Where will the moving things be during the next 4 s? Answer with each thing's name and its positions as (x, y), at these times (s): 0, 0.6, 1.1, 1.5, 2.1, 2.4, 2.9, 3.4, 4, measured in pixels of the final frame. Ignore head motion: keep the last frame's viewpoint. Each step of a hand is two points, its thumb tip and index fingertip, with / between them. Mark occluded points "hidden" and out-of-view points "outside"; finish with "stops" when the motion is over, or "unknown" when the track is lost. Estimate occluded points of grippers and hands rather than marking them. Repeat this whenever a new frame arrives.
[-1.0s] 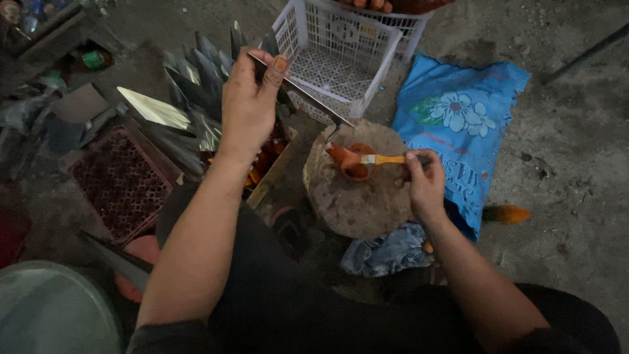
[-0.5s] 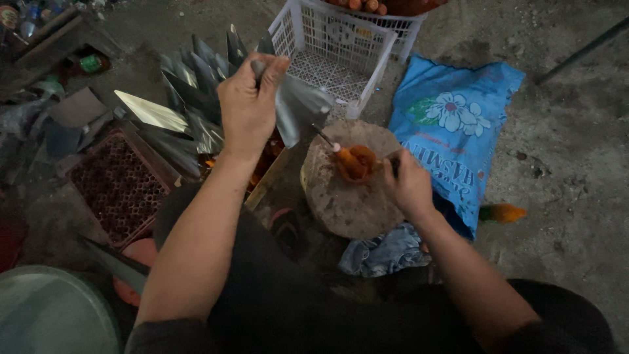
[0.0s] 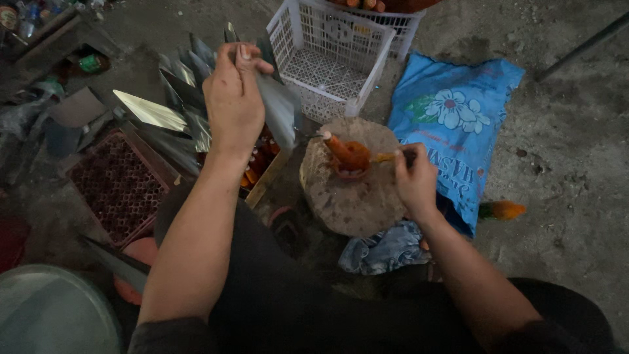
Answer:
metal trowel with orange wooden handle: (281, 112) (284, 118) (276, 113) (258, 111) (232, 108) (220, 109) (225, 115) (224, 112) (94, 124)
small paintbrush with yellow handle: (383, 157) (378, 151) (379, 160) (371, 158) (373, 154) (373, 152) (369, 159) stops
left hand: (245, 49)/(256, 53) (246, 56)/(252, 52) (240, 62)/(245, 59) (203, 63)/(222, 68) (160, 57)/(184, 60) (136, 60)/(161, 60) (155, 67)/(178, 67) (148, 66)/(171, 65) outside
right hand: (398, 151)/(403, 151) (410, 150)/(408, 151) (391, 157)/(398, 156) (380, 160)/(387, 156) (383, 153)/(391, 152) (386, 150)/(392, 150) (388, 150)/(392, 151) (382, 154)/(387, 156) (390, 149)/(393, 153)

